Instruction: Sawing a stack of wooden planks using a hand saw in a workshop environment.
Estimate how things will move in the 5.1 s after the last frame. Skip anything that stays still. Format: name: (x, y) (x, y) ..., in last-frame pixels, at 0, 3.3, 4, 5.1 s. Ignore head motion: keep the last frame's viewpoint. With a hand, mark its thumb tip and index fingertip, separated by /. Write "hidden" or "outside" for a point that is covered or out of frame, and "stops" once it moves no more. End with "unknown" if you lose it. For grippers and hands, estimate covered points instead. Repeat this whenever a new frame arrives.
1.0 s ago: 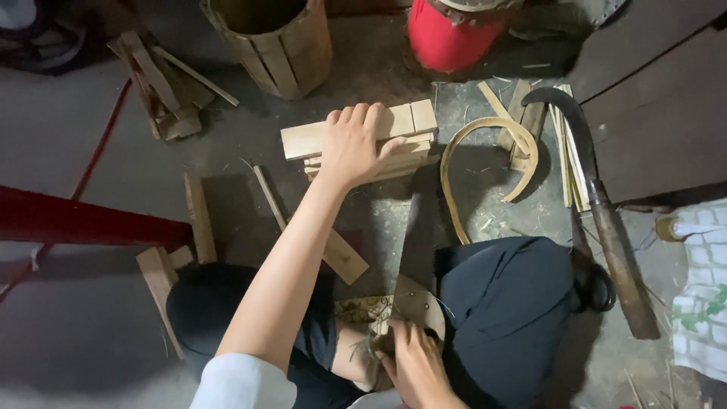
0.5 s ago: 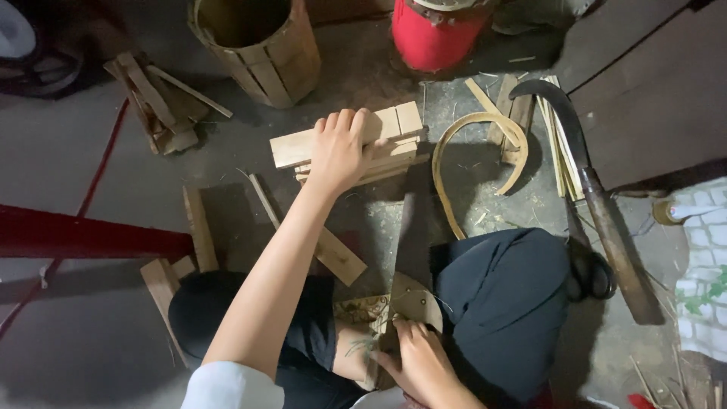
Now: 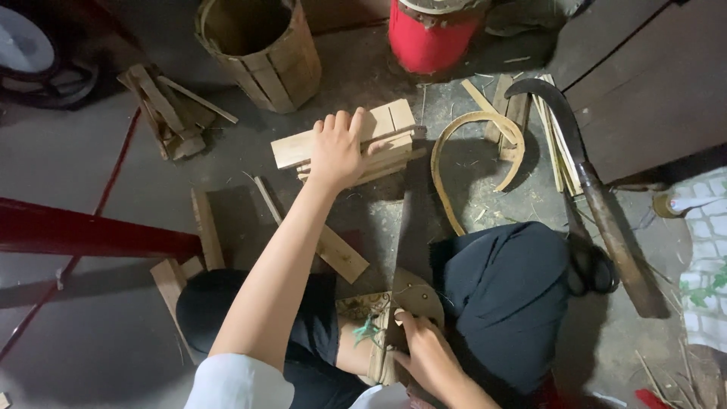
hand saw with wooden handle: (413, 259) (444, 236) (412, 152) (422, 149)
left hand: (382, 142)/(359, 110) (364, 114)/(352, 141) (356, 107)/(349, 133) (358, 113)/(354, 138)
right hand: (397, 360)/(400, 317) (456, 324)/(467, 322) (434, 228)/(435, 241) (456, 221)/(463, 225)

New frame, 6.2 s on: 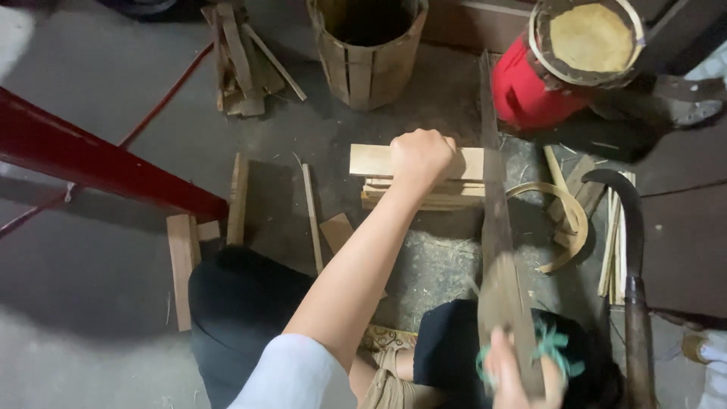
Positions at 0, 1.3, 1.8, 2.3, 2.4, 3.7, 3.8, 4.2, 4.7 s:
hand saw with wooden handle: (499, 250) (492, 241) (498, 249) (500, 251) (510, 250) (501, 169) (500, 165) (504, 167) (498, 207)
pale wooden plank with saw cuts: (425, 162) (423, 159) (422, 148) (423, 152) (424, 151) (430, 162) stops
left hand: (445, 143)/(430, 158) (440, 138)/(425, 153) (438, 128)/(425, 145) (450, 128)/(430, 149) (449, 127)/(431, 149) (453, 144)/(444, 157) (453, 141)/(443, 153) (453, 135)/(443, 150) (454, 133)/(441, 144)
right hand: (500, 338)/(497, 347) (484, 337)/(489, 339) (501, 349)/(494, 368) (511, 360)/(508, 362) (522, 355)/(515, 354) (496, 243)/(493, 260) (492, 236)/(489, 247) (499, 241)/(496, 262) (480, 296)/(476, 305)

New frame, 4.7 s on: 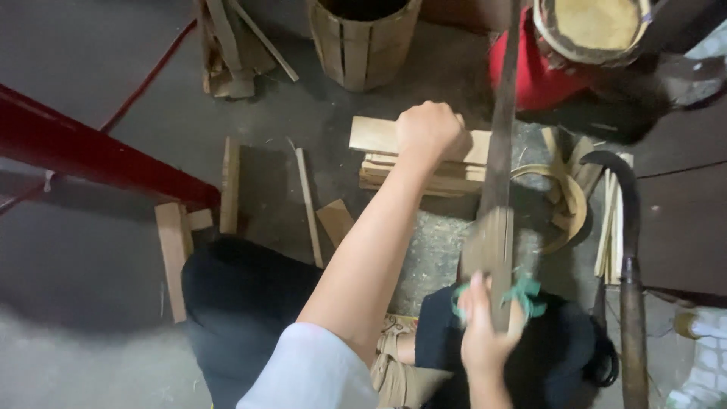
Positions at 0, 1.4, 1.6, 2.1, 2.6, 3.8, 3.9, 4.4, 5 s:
hand saw with wooden handle: (496, 191) (492, 252) (492, 182) (488, 186) (489, 244) (494, 266) (490, 247) (506, 232) (497, 262)
right hand: (477, 281)/(473, 290) (480, 359)/(486, 368) (475, 283)/(479, 291) (470, 280)/(474, 293) (473, 353)/(479, 364) (478, 381)/(484, 385) (465, 365)/(479, 367) (503, 339)/(506, 350) (479, 380)/(489, 389)

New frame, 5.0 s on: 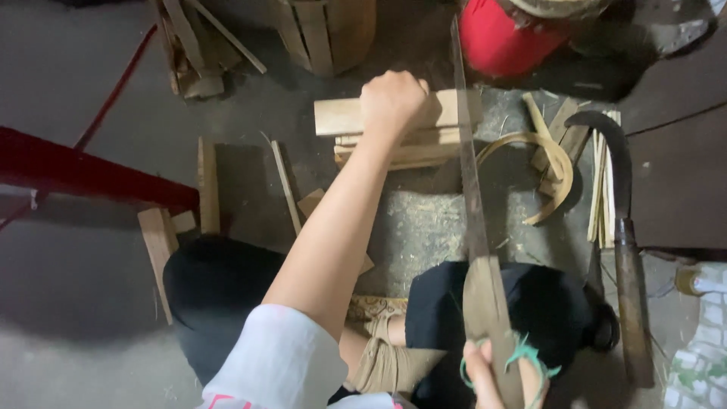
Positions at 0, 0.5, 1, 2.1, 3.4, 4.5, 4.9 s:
hand saw with wooden handle: (477, 233) (469, 198) (472, 133) (474, 143) (471, 121) (474, 188) (478, 222)
right hand: (468, 353)/(478, 361) (456, 314)/(463, 312) (472, 238)/(474, 242) (457, 247)/(460, 258) (466, 223)/(470, 230) (467, 294)/(473, 300) (462, 334)/(489, 335)

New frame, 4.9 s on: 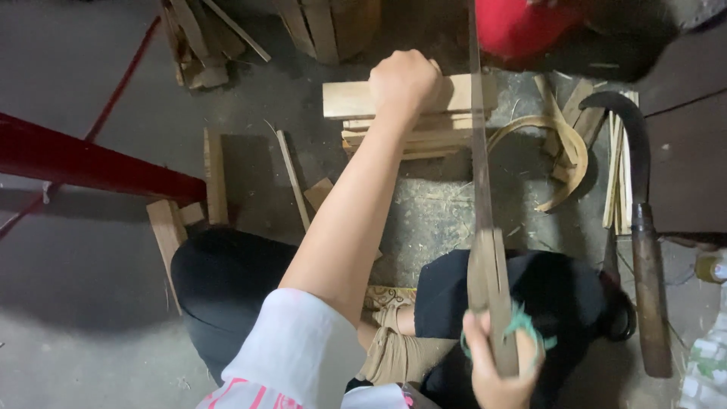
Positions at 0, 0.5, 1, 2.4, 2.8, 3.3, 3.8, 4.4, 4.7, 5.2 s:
hand saw with wooden handle: (483, 210) (486, 147) (496, 197) (488, 142) (493, 201) (491, 165) (487, 199) (496, 189) (476, 97) (494, 207)
right hand: (468, 323)/(495, 323) (474, 262)/(480, 264) (500, 314)/(504, 327) (482, 241)/(486, 254) (489, 322)/(496, 333) (489, 290)/(495, 298) (487, 326)/(497, 329) (502, 302)/(507, 310) (467, 189)/(473, 199) (491, 336)/(499, 346)

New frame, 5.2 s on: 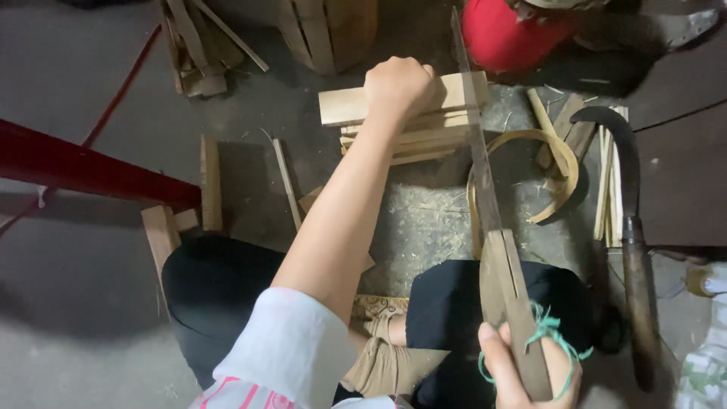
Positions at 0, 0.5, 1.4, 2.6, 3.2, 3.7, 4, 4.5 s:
hand saw with wooden handle: (488, 214) (481, 123) (489, 129) (497, 161) (472, 190) (466, 163) (469, 195) (459, 151)
pale wooden plank with saw cuts: (402, 98) (403, 105) (410, 127) (390, 110) stops
left hand: (423, 71)/(410, 88) (424, 79)/(410, 96) (433, 95)/(423, 112) (408, 80)/(395, 99) (425, 78)/(410, 102) (424, 77)/(412, 101) stops
right hand: (486, 342)/(495, 352) (485, 217)/(488, 223) (485, 214)/(482, 244) (501, 275)/(494, 279) (481, 300)/(473, 310) (480, 257)/(473, 281) (472, 303)/(473, 316) (458, 250)/(460, 274)

